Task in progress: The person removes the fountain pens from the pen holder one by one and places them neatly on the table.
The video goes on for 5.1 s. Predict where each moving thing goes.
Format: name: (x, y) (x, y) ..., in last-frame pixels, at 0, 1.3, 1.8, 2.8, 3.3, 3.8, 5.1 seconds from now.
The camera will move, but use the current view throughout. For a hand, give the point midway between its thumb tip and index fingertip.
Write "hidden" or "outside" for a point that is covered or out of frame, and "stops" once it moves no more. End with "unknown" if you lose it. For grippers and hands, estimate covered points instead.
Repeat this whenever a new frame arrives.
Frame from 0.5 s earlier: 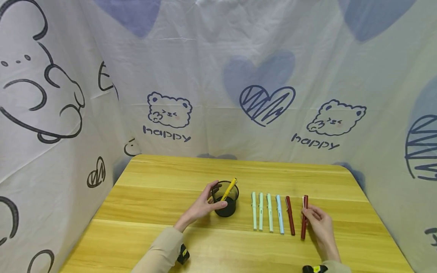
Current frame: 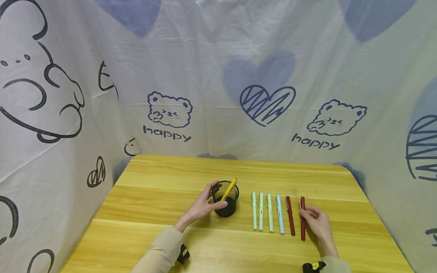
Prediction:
right hand: (296, 205) (295, 207) (295, 206) (295, 206) (296, 203) (293, 197) (243, 182)

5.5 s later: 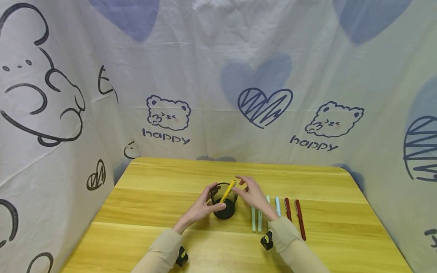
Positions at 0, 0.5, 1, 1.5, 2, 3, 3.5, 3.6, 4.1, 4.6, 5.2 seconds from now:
yellow fountain pen: (227, 193) (227, 193) (228, 193) (229, 192) (234, 190) (253, 186) (266, 188) (268, 190) (287, 194) (299, 198) (303, 203)
right hand: (232, 181) (231, 183) (229, 183) (231, 182) (239, 180) (258, 177) (266, 185) (268, 186) (285, 189) (297, 190) (297, 191)

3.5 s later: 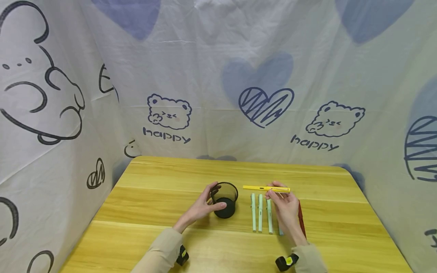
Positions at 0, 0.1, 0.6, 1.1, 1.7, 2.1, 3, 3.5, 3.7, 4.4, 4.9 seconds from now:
yellow fountain pen: (266, 188) (269, 190) (287, 194) (300, 197) (303, 203) (305, 204) (317, 210) (315, 216) (315, 217) stops
right hand: (267, 185) (269, 186) (286, 189) (298, 190) (298, 190) (298, 191) (309, 194) (307, 200) (307, 201) (304, 204) (304, 205)

